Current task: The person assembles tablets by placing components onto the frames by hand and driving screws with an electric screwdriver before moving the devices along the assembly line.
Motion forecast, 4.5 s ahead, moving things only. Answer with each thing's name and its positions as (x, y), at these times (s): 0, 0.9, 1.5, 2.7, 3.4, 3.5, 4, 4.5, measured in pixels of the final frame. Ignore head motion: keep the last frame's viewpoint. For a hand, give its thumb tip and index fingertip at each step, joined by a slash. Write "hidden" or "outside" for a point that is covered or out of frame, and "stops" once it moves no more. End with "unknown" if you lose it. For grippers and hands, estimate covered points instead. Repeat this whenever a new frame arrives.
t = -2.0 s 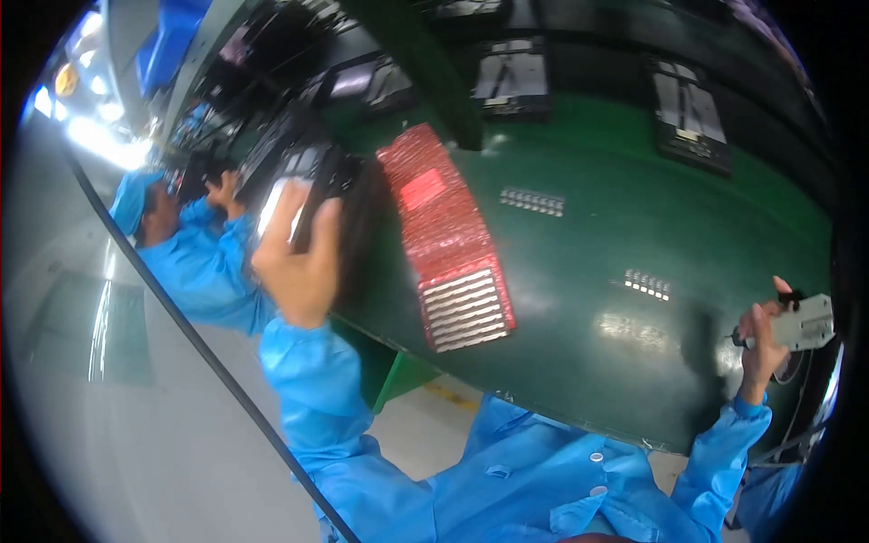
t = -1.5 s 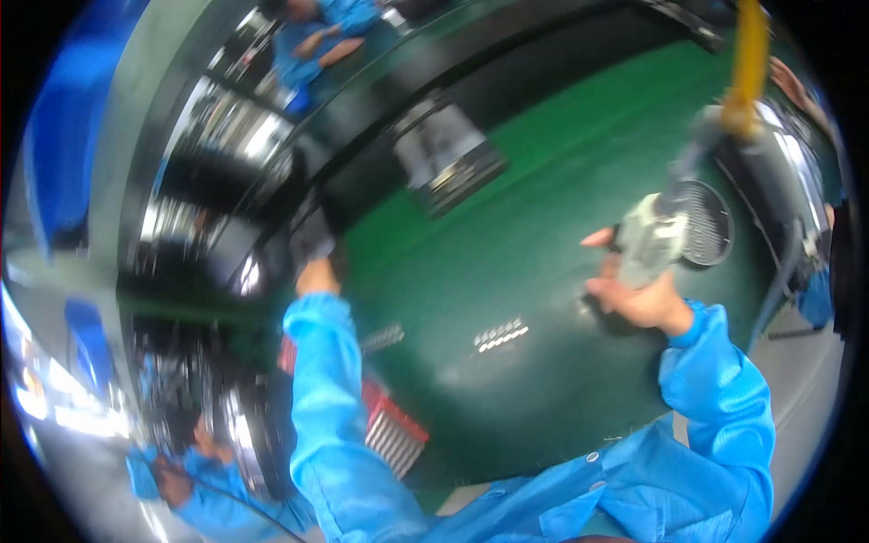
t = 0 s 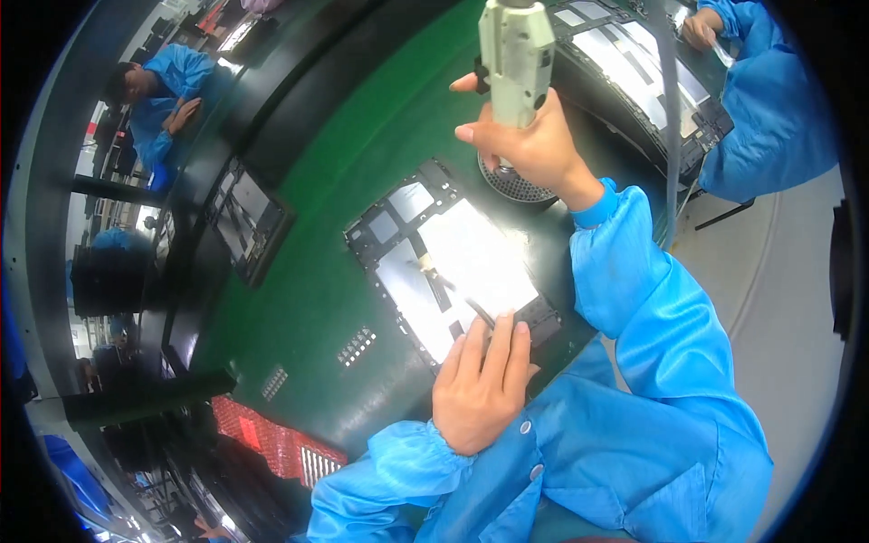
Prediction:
pale green electric screwdriver: (516, 61) (514, 97) (512, 59) (531, 59) (544, 73) (567, 76) (566, 91) (540, 96)
black tablet frame with silver panels: (451, 269) (431, 253) (420, 251) (433, 247) (425, 259) stops
strip of small metal brackets: (357, 346) (357, 346) (357, 346) (357, 346) (367, 342) (377, 336) (373, 332) (357, 329)
left hand: (515, 367)/(513, 327) (499, 330)/(451, 298) (486, 328)/(458, 286) (496, 337)/(468, 295) (358, 366)/(340, 357) (365, 359)/(349, 351) (362, 354)/(350, 353) (406, 347)/(403, 341)
right hand: (467, 130)/(458, 89) (470, 157)/(464, 112) (468, 135)/(468, 101) (475, 113)/(476, 91) (485, 113)/(472, 79) (503, 106)/(491, 71) (517, 107)/(504, 73) (465, 168)/(442, 117)

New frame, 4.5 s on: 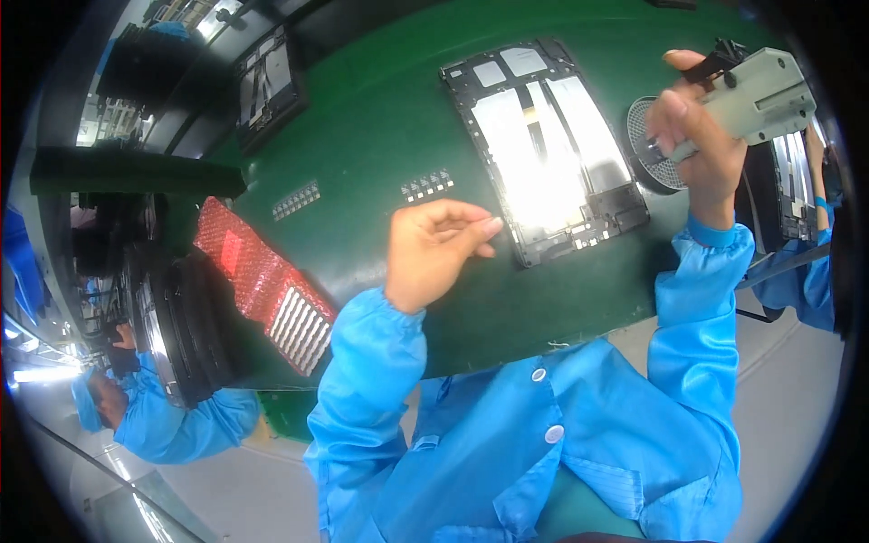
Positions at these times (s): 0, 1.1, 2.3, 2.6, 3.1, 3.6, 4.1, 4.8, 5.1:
pale green electric screwdriver: (754, 100) (593, 112) (761, 84) (739, 83) (711, 80) (713, 82) (623, 77) (591, 88) (591, 114)
strip of small metal brackets: (426, 185) (426, 185) (417, 201) (420, 201) (352, 200) stops
left hand: (488, 224)/(485, 217) (510, 205)/(499, 196) (410, 212)/(395, 198) (407, 215)/(395, 212) (439, 230)/(427, 218) (480, 248)/(475, 234) (389, 193)/(383, 187) (396, 197)/(403, 182) (382, 196)/(394, 178)
right hand: (678, 98)/(666, 51) (483, 182)/(480, 129) (674, 105)/(668, 55) (674, 81)/(679, 59) (646, 91)/(651, 66) (643, 92)/(650, 67) (497, 152)/(490, 96) (484, 165)/(481, 117) (479, 186)/(474, 142)

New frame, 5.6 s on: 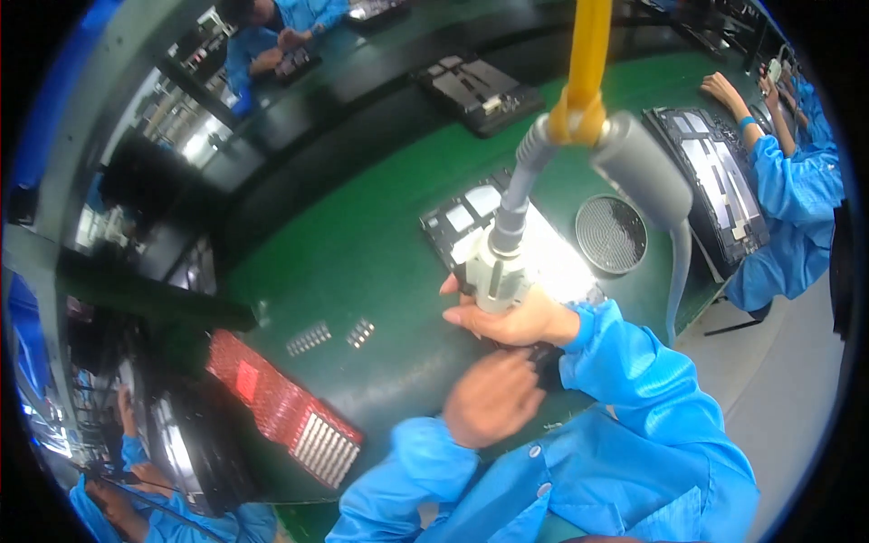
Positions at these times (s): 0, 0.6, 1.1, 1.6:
pale green electric screwdriver: (501, 269) (563, 241) (536, 248) (535, 246)
black tablet frame with silver panels: (523, 261) (362, 186) (347, 168) (347, 168)
left hand: (530, 381)/(527, 363) (379, 241)/(369, 225) unknown
right hand: (456, 312)/(451, 271) (525, 283)/(522, 251) (516, 287)/(515, 261) (524, 281)/(515, 252)

